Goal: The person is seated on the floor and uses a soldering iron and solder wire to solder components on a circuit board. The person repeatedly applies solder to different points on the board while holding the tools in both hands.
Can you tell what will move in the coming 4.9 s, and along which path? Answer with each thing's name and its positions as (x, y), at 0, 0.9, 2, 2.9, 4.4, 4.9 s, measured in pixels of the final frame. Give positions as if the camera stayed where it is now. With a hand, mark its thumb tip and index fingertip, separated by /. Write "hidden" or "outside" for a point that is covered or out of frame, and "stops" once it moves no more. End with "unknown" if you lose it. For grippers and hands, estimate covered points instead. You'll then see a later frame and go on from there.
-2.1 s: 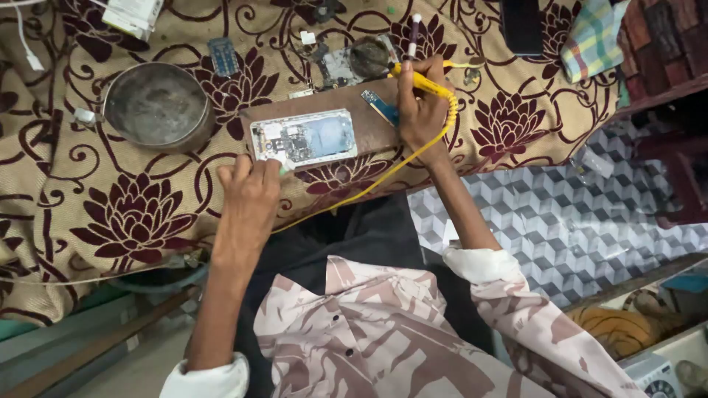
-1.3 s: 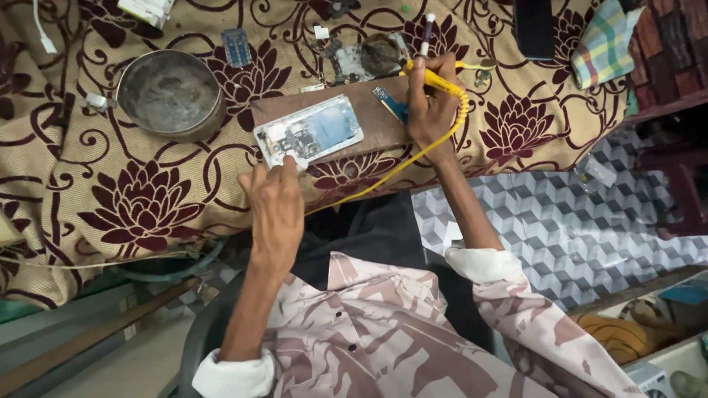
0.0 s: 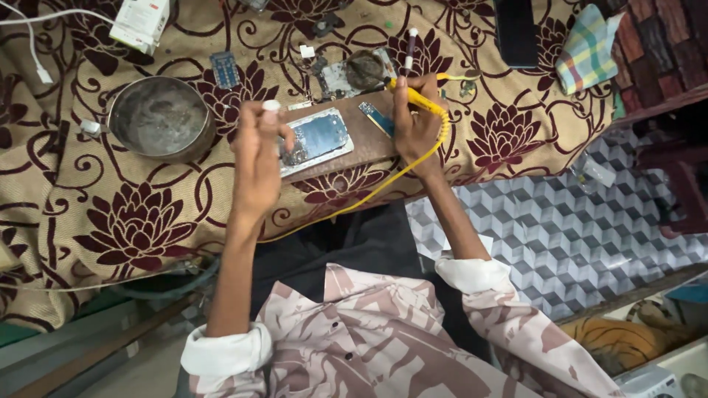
yellow soldering iron: (407, 92) (412, 87) (436, 83) (427, 80) (414, 137) (422, 144)
green screwdriver with white cap: (273, 119) (258, 144) (234, 146) (231, 151) (235, 161) (227, 156)
opened white smartphone: (308, 143) (303, 143) (293, 150) (294, 151) (294, 143) (291, 141)
blue L-shaped circuit board: (379, 119) (379, 119) (379, 119) (379, 119) (393, 110) (394, 115)
left hand: (269, 102)/(285, 112) (258, 140)/(260, 118) (236, 147)/(237, 126) (234, 145)/(234, 130) (242, 165)/(237, 148) (233, 158)/(229, 142)
right hand: (401, 82)/(403, 93) (409, 76)/(409, 90) (443, 67)/(439, 79) (428, 68)/(426, 80) (428, 132)/(419, 130) (447, 135)/(436, 139)

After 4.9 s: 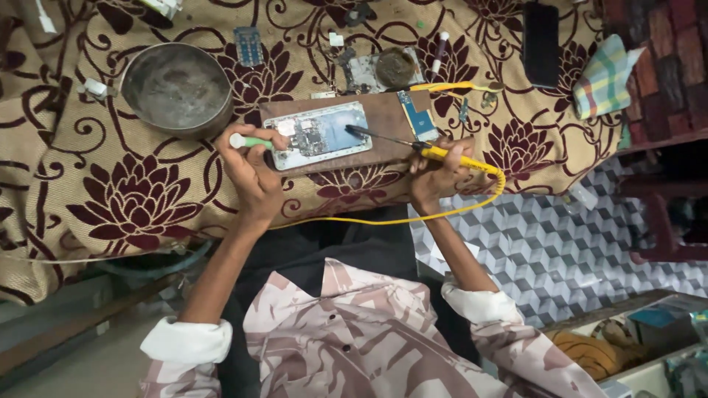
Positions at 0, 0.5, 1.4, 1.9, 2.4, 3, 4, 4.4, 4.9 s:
yellow soldering iron: (436, 153) (453, 153) (455, 150) (450, 153) (449, 152) (450, 149) (448, 141) (454, 146) (455, 146)
green screwdriver with white cap: (251, 142) (252, 146) (261, 154) (261, 155) (261, 154) (263, 156) (261, 157) (259, 157) (265, 155)
left hand: (259, 145)/(254, 128) (258, 143)/(253, 127) (275, 144)/(261, 121) (273, 145)/(259, 122) (273, 142)/(258, 118) (274, 149)/(260, 125) (271, 144)/(258, 118) (272, 148)/(257, 122) (274, 157)/(263, 137)
right hand: (463, 147)/(449, 149) (488, 148)/(464, 149) (488, 145)/(466, 149) (479, 144)/(464, 150) (472, 141)/(462, 149) (476, 138)/(463, 146) (461, 125)/(458, 136) (490, 130)/(476, 137) (482, 136)/(467, 138)

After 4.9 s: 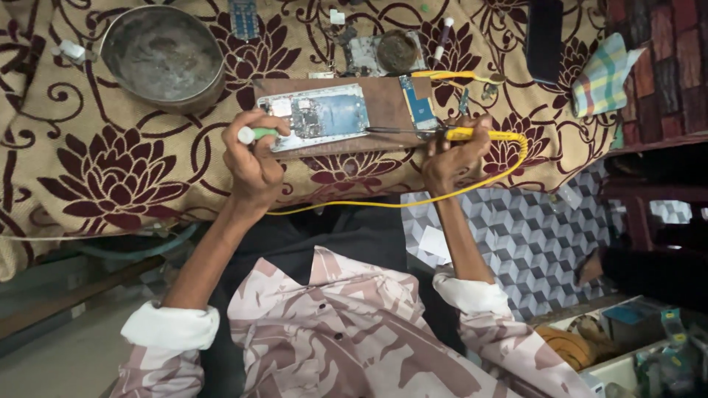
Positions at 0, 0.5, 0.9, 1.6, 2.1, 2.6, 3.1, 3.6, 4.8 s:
yellow soldering iron: (456, 134) (451, 132) (449, 131) (450, 131) (450, 133) (478, 90) (462, 65) (457, 64) (481, 45)
left hand: (269, 136)/(258, 113) (267, 139)/(255, 114) (268, 139)/(256, 112) (266, 138)/(254, 112) (266, 136)/(255, 111) (267, 135)/(255, 113) (271, 129)/(260, 102) (270, 111)/(254, 77) (269, 136)/(259, 111)
right hand: (484, 124)/(468, 125) (482, 121)/(465, 127) (480, 119)/(464, 125) (482, 120)/(462, 126) (484, 123)/(463, 127) (510, 84)/(482, 91) (484, 53)/(468, 66) (480, 52)/(465, 63) (487, 39)/(494, 21)

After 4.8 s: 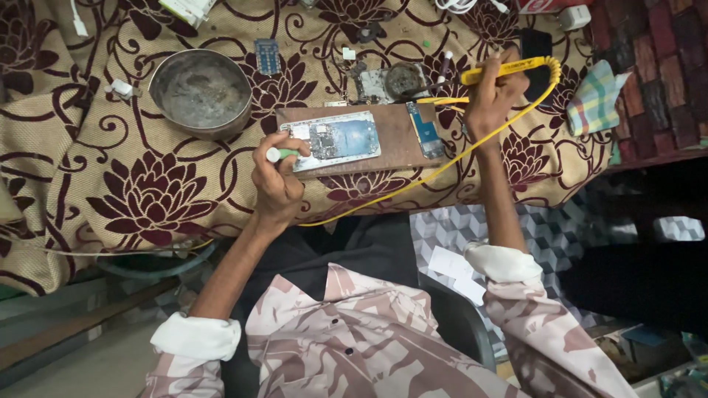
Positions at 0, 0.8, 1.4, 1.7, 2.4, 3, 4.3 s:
yellow soldering iron: (481, 74) (472, 85) (430, 143) (434, 154) (427, 156) (418, 161) (393, 134)
opened white smartphone: (330, 140) (336, 138) (332, 136) (333, 136) (340, 130) stops
left hand: (294, 155)/(285, 133) (291, 152)/(280, 130) (294, 156)/(285, 137) (295, 154)/(286, 140) (297, 150)/(288, 138) (295, 156)/(285, 139) (308, 145)/(294, 126)
right hand: (486, 69)/(492, 54) (488, 70)/(473, 84) (461, 140)/(437, 137) (466, 150)/(444, 149) (456, 157)/(440, 150) (445, 160)/(429, 158) (388, 115)/(391, 131)

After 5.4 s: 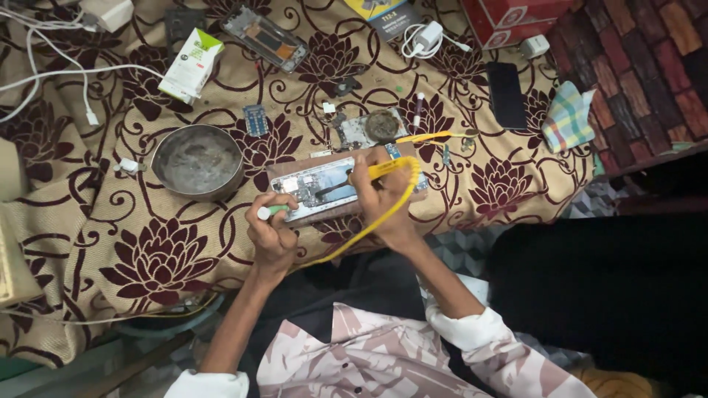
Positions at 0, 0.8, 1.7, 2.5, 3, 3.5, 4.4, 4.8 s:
yellow soldering iron: (370, 174) (399, 193) (393, 199) (393, 195) (381, 202) (438, 136) (433, 126) (433, 122)
right hand: (354, 162)/(362, 182) (424, 182)/(410, 187) (410, 191)/(406, 193) (410, 188)/(403, 194) (391, 194)/(391, 201) (455, 125)/(444, 135) (443, 112)/(434, 127) (447, 110)/(435, 125)

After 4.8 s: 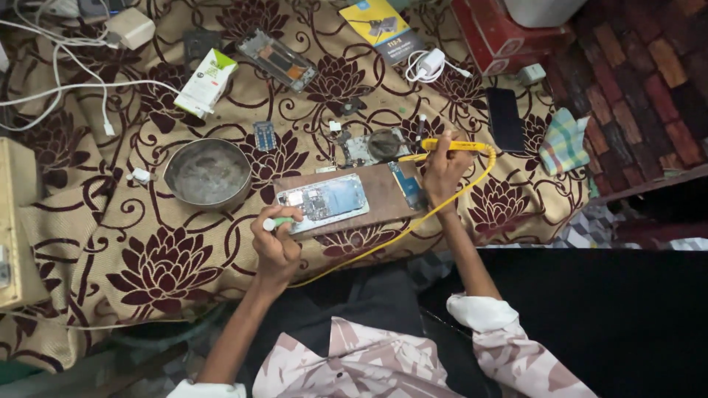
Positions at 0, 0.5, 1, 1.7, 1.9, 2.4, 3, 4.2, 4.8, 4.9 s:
yellow soldering iron: (434, 144) (446, 137) (437, 138) (441, 157) (407, 190) (401, 219) stops
left hand: (287, 223)/(277, 209) (286, 222)/(275, 208) (286, 224)/(276, 210) (282, 227)/(273, 214) (280, 231)/(270, 215) (281, 231)/(273, 221) stops
right hand: (447, 133)/(435, 147) (453, 124)/(450, 136) (442, 127)/(441, 137) (458, 164)/(438, 156) (426, 186)/(407, 183) (419, 214)/(407, 214) stops

